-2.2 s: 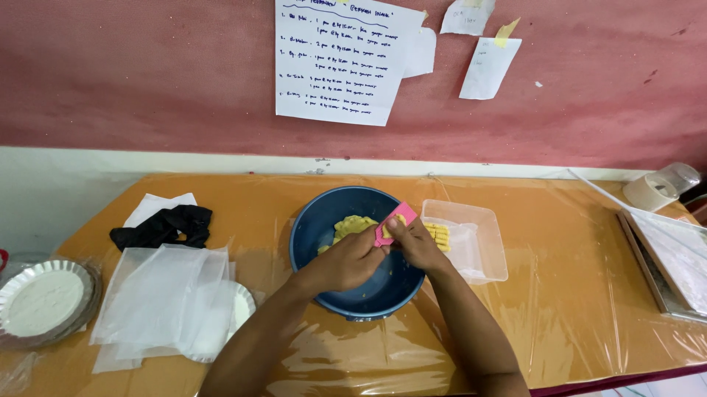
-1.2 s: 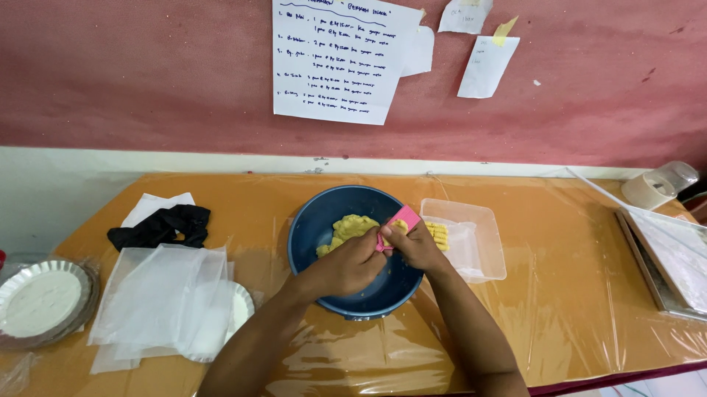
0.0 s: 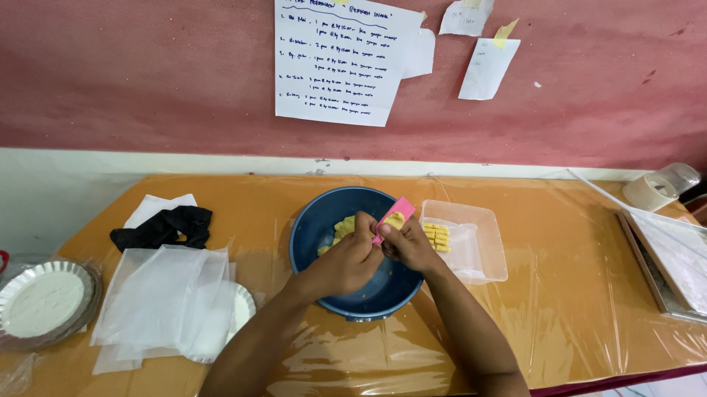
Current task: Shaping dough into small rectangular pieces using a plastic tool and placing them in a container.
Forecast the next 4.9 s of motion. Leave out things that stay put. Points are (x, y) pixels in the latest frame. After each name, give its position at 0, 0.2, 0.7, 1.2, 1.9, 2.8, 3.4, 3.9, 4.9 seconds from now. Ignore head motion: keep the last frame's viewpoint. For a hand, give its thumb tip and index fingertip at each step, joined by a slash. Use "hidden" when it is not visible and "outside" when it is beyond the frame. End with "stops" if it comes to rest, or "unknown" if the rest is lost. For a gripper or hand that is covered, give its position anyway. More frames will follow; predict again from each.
left hand: (382, 243)/(376, 237) (381, 247)/(379, 238) (376, 243)/(378, 236) (374, 251)/(379, 237) (385, 222)/(383, 229) (383, 226)/(387, 232) stops
right hand: (384, 222)/(389, 247) (380, 224)/(390, 251) (376, 229)/(387, 251) (379, 237)/(380, 257) (391, 229)/(384, 244) (393, 228)/(384, 245) (394, 223)/(389, 242) (396, 216)/(390, 236) (403, 214)/(396, 232)

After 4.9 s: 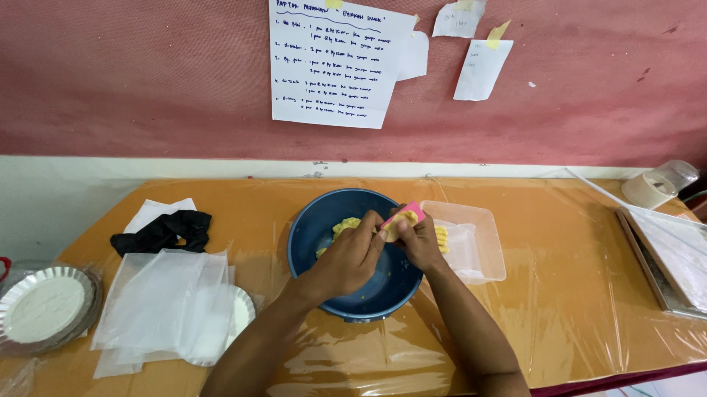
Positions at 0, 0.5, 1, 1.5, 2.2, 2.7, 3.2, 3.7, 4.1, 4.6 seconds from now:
pink ridged plastic dough tool: (402, 217) (398, 215) (397, 216) (395, 216) (394, 214) (391, 214) (378, 200) (365, 204) stops
small piece of yellow dough: (399, 225) (398, 224) (399, 224) (399, 222) (400, 218) (398, 217) (376, 185) (356, 193) stops
left hand: (382, 230)/(384, 236) (383, 231)/(384, 234) (383, 234)/(384, 234) (378, 231)/(382, 235) (378, 230)/(382, 235) (382, 232)/(384, 236) (366, 203)/(371, 201) (371, 197)/(372, 204) (366, 204)/(366, 215) (373, 205)/(369, 212)
right hand: (400, 215)/(394, 233) (404, 209)/(398, 226) (404, 208)/(400, 224) (416, 213)/(403, 222) (431, 211)/(395, 212) (414, 206)/(409, 199) (368, 224)/(372, 214) (370, 226)/(367, 241) (368, 226)/(375, 248) (370, 227)/(377, 249)

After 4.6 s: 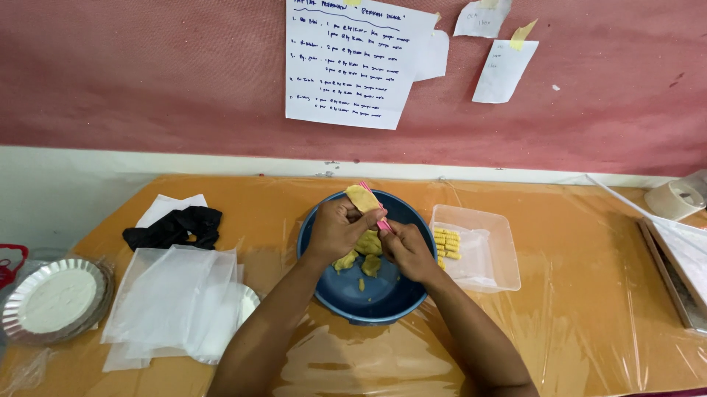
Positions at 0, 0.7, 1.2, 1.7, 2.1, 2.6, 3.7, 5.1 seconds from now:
left hand: (384, 209)/(380, 216) (386, 211)/(376, 214) (375, 208)/(371, 207) (378, 205)/(370, 202) (379, 206)/(370, 198) (388, 208)/(376, 202) (375, 199)/(363, 197) (377, 201)/(367, 193)
right hand: (380, 231)/(387, 254) (379, 230)/(386, 252) (377, 230)/(385, 252) (380, 228)/(384, 248) (378, 216)/(380, 204) (381, 218)/(386, 214) (404, 219)/(394, 204) (387, 218)/(383, 213)

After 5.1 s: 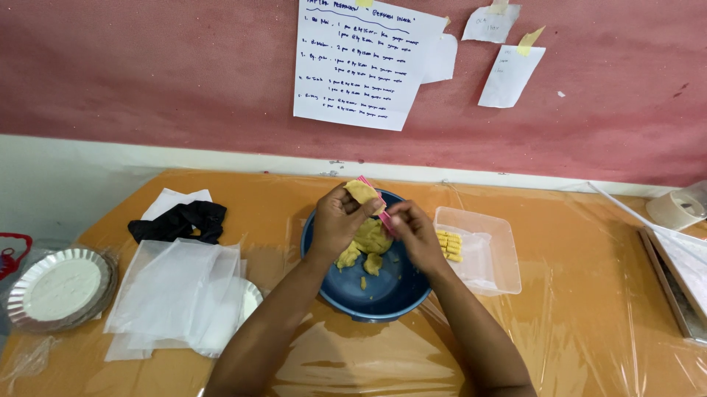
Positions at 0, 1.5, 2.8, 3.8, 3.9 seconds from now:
small piece of yellow dough: (365, 195) (376, 209) (373, 212) (379, 204) (378, 206)
left hand: (382, 200)/(372, 192) (385, 205)/(381, 188) (374, 200)/(374, 193) (367, 189)/(370, 180) (368, 191)/(369, 183)
right hand: (391, 218)/(387, 212) (387, 220)/(383, 237) (383, 220)/(383, 241) (390, 212)/(388, 237) (389, 213)/(387, 237)

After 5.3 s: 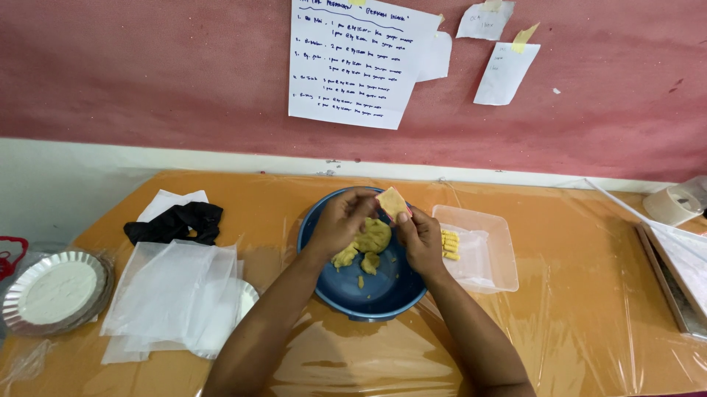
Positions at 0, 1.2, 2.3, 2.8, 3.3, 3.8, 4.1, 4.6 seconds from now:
pink ridged plastic dough tool: (397, 210) (386, 213) (382, 210) (375, 202) stops
small piece of yellow dough: (392, 203) (380, 206) (377, 203) (368, 193) stops
left hand: (372, 202)/(378, 197) (370, 200)/(372, 195) (377, 206)/(375, 211) (373, 195)/(375, 205) (376, 199)/(376, 203) (379, 204)/(372, 192) (389, 214)/(341, 162) (389, 216)/(344, 161)
right hand: (402, 211)/(394, 230) (389, 213)/(391, 237) (389, 213)/(384, 233) (393, 215)/(377, 221) (392, 215)/(376, 221) (390, 215)/(377, 224) (388, 215)/(374, 225) (388, 222)/(375, 227)

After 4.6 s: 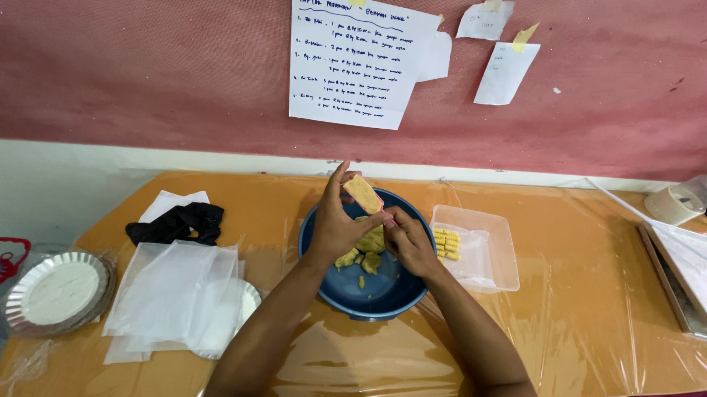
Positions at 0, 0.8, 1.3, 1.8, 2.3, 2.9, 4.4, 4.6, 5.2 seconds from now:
pink ridged plastic dough tool: (371, 203) (370, 206) (370, 206) (368, 207) (382, 191) (380, 222) (381, 232) (382, 231) (383, 227)
small piece of yellow dough: (363, 194) (359, 195) (358, 195) (352, 192) (377, 172) (393, 214) (400, 225) (402, 225) (404, 213)
left hand: (389, 216)/(344, 161) (380, 206)/(340, 159) (381, 210)/(337, 158) (366, 195)/(332, 156) (365, 192)/(349, 170) (363, 230)/(368, 229) (365, 244)/(365, 244) (365, 244)/(367, 243) (367, 240)/(374, 235)
right hand: (388, 221)/(375, 227) (387, 224)/(373, 229) (387, 225)/(374, 230) (386, 225)/(372, 228) (393, 217)/(379, 214) (392, 237)/(428, 174) (402, 235)/(417, 180) (407, 230)/(414, 188) (405, 222)/(408, 213)

